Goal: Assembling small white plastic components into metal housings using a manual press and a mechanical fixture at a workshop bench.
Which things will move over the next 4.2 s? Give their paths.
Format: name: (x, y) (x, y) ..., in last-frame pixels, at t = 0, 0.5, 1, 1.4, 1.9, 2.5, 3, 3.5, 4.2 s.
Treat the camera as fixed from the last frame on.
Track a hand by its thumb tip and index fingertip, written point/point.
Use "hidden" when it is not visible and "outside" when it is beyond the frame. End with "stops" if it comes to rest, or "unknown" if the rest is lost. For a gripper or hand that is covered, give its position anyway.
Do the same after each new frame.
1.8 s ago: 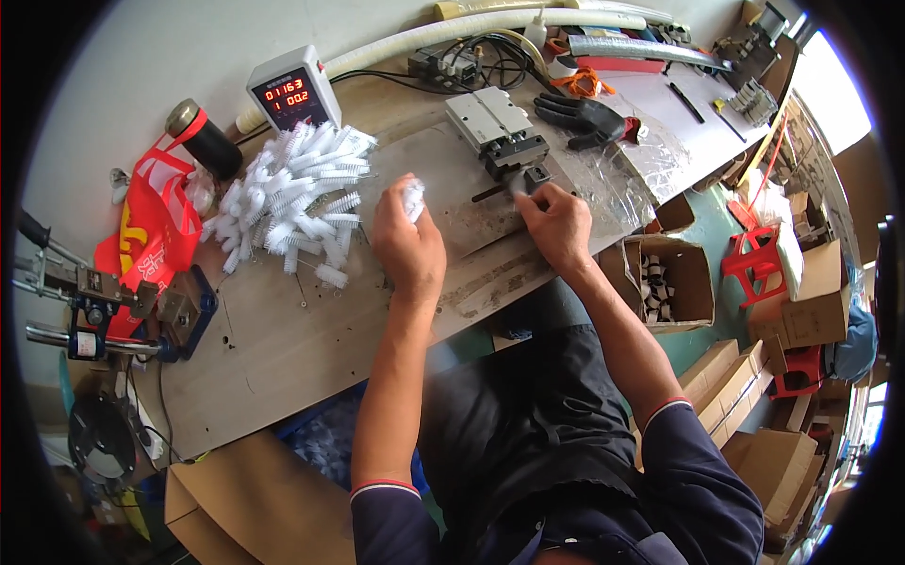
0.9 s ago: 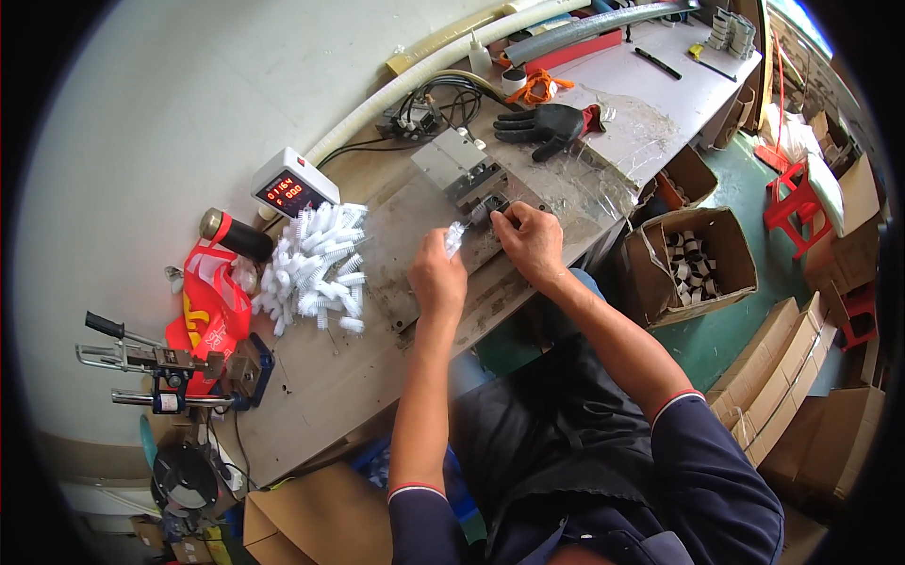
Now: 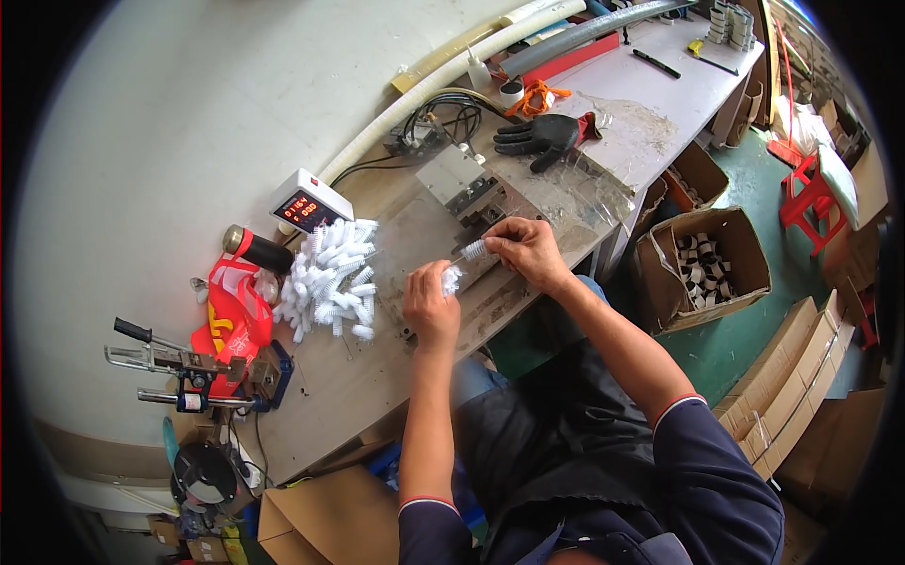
bunch of small white brushes: (451, 280) (430, 285) (353, 317) (344, 326) (413, 283) (400, 244) (412, 239) (413, 239) (461, 246)
small white wire brush: (363, 332) (363, 332) (388, 313) (410, 296) (440, 274) (492, 232) stops
left hand: (441, 275)/(443, 263) (423, 296)/(415, 278) (369, 339)/(367, 319) (347, 328)/(336, 317) (432, 275)/(438, 269) (402, 237)/(403, 235) (417, 240)/(408, 231) (416, 244)/(410, 234) (463, 245)/(454, 237)
right hand: (488, 245)/(485, 239) (483, 244)/(485, 248) (484, 245)/(487, 250) (486, 245)/(489, 248) (461, 290)/(466, 291) (509, 249)/(516, 251) (511, 237)/(518, 242) (511, 236)/(519, 237) (501, 233)/(515, 240)

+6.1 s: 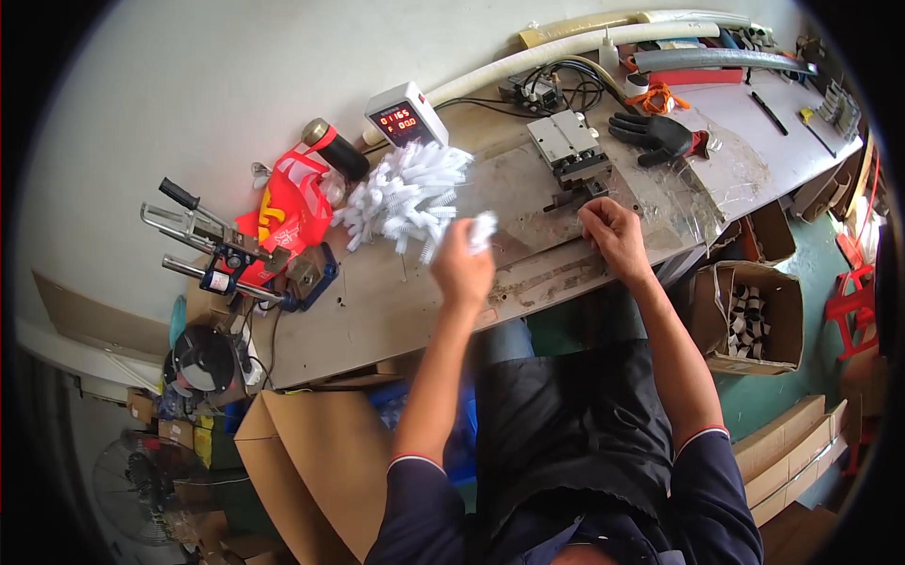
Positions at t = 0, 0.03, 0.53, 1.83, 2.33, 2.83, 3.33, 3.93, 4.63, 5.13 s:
bunch of small white brushes: (481, 232) (457, 234) (407, 239) (520, 214) (498, 197) (510, 197) (509, 199) (556, 214) (541, 245) (572, 226)
small white wire brush: hidden hidden hidden (557, 234) (585, 202) (587, 198) (589, 196) (577, 195) (568, 209) hidden
left hand: (483, 235)/(473, 225) (462, 234)/(449, 229) (408, 248)/(399, 236) (541, 223)/(543, 213) (508, 194)/(501, 187) (516, 195)/(507, 188) (514, 200)/(509, 190) (543, 217)/(546, 203) (528, 240)/(539, 224) (574, 231)/(566, 219)
right hand: (579, 211)/(577, 217) (579, 212)/(577, 217) (579, 215)/(578, 217) (579, 254)/(578, 254) (594, 219)/(601, 224) (593, 215)/(601, 218) (589, 204)/(601, 216) (584, 204)/(596, 216) (580, 208)/(576, 204) (588, 216)/(583, 219)

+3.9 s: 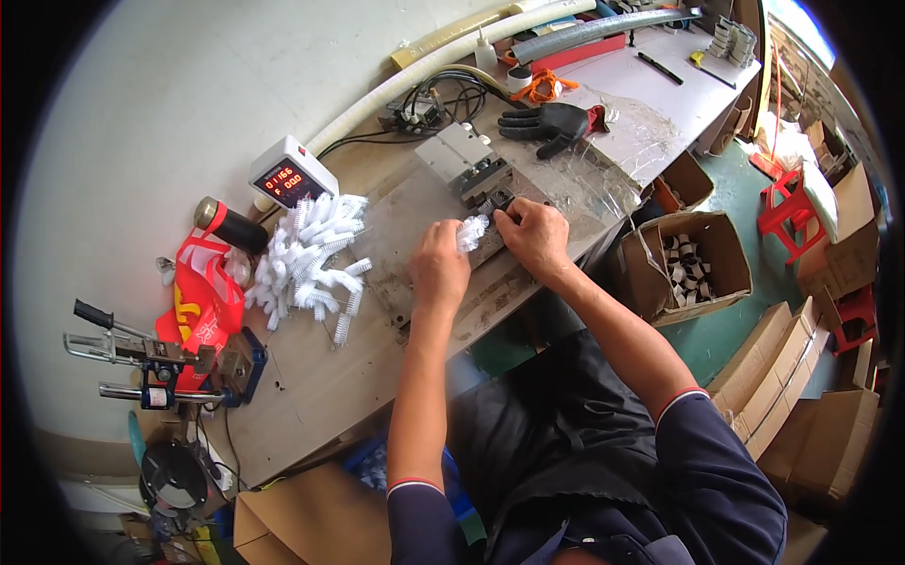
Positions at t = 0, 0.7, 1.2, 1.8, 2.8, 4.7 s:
bunch of small white brushes: (471, 233) (464, 271) (491, 241) (276, 411) (265, 435) (232, 407)
small white wire brush: (488, 208) (483, 225) hidden hidden hidden hidden
manual lever press with blue base: (170, 370) (170, 370) (170, 370) (170, 370) (169, 377) (173, 404)
left hand: (459, 240)/(458, 225) (450, 269)/(457, 250) (495, 246)/(484, 236) (283, 407)/(285, 405) (266, 432)/(264, 433) (246, 399)/(236, 397)
right hand: (498, 215)/(513, 223) (495, 220)/(490, 217) (505, 226)/(500, 231) (381, 303)/(380, 302) (240, 370)/(243, 353) (117, 303)/(128, 307)

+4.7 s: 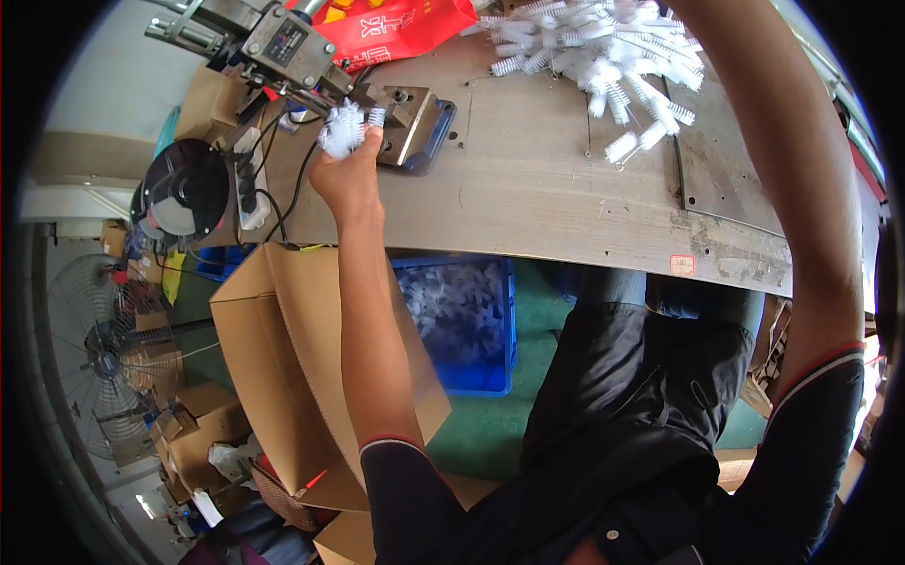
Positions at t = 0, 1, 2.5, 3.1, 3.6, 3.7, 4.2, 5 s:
bunch of small white brushes: (346, 130) (340, 137) (330, 118) (315, 166) (257, 339) (281, 377) hidden hidden
small white wire brush: (621, 147) (621, 147) (621, 147) (621, 147) (621, 147) (621, 147) (621, 147) (666, 163)
left hand: (376, 131)/(361, 121) (362, 137)/(350, 129) (366, 127)/(359, 117) (337, 165)/(329, 156) (270, 337)/(260, 332) (256, 380)/(240, 377) (603, 161)/(597, 139) (659, 151)/(655, 150)

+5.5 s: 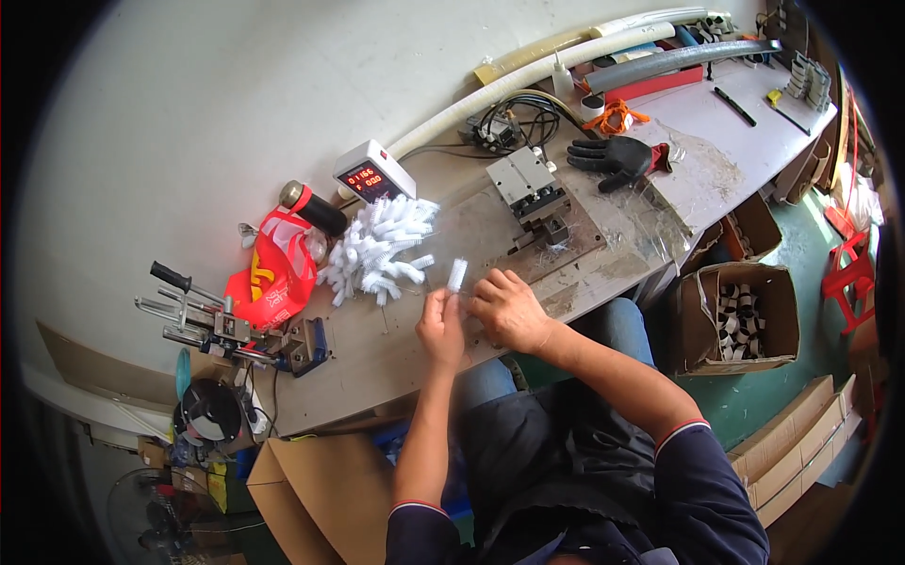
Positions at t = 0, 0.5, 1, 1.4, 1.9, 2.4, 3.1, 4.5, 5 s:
small white wire brush: (467, 290) (515, 271) (549, 242) (551, 240) (549, 237) (548, 233) (535, 235) (326, 360) (293, 344)
small white wire brush: (457, 274) (442, 272) (436, 232) (455, 230) (459, 229) (478, 239) (505, 236) stops
left hand: (453, 296)/(452, 293) (436, 291)/(434, 290) (442, 254)/(437, 252) (456, 255)/(452, 250) (457, 254)/(454, 250) (458, 256)/(443, 244) (521, 252)/(514, 249) (336, 364)/(333, 357) (300, 348)/(297, 343)
right hand: (485, 320)/(474, 307) (536, 291)/(542, 292) (566, 260)/(574, 258) (571, 252)/(580, 254) (570, 252)/(578, 253) (563, 247)/(571, 250) (553, 249)/(565, 254) (555, 250)/(554, 250) (323, 275)/(329, 272)

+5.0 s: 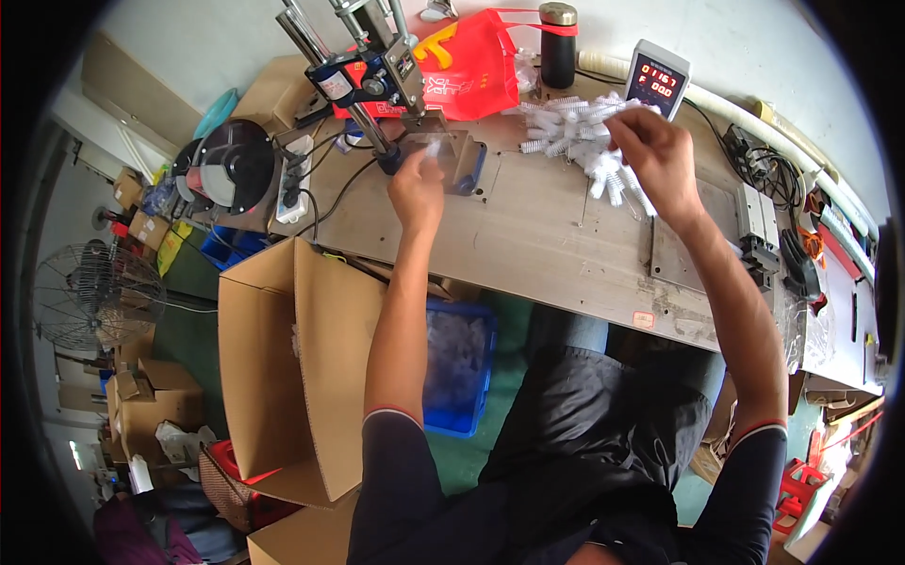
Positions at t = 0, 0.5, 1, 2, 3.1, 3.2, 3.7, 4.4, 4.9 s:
small white wire brush: (431, 150) (426, 146) (435, 147) (434, 153) (470, 178) (482, 178) (581, 207) (692, 235) (689, 257)
left hand: (430, 160)/(428, 152) (437, 153)/(433, 148) (438, 156)/(433, 150) (434, 156)/(433, 156) (474, 183)/(480, 184) (489, 186)/(493, 185) (592, 210)/(590, 202) (687, 235)/(703, 227) (701, 265)/(698, 260)
right hand: (614, 127)/(610, 128) outside outside (506, 85)/(536, 96) (544, 39)/(552, 25) (569, 69)/(573, 50) (704, 286)/(706, 277) (705, 290)/(705, 284) (722, 285)/(714, 284)

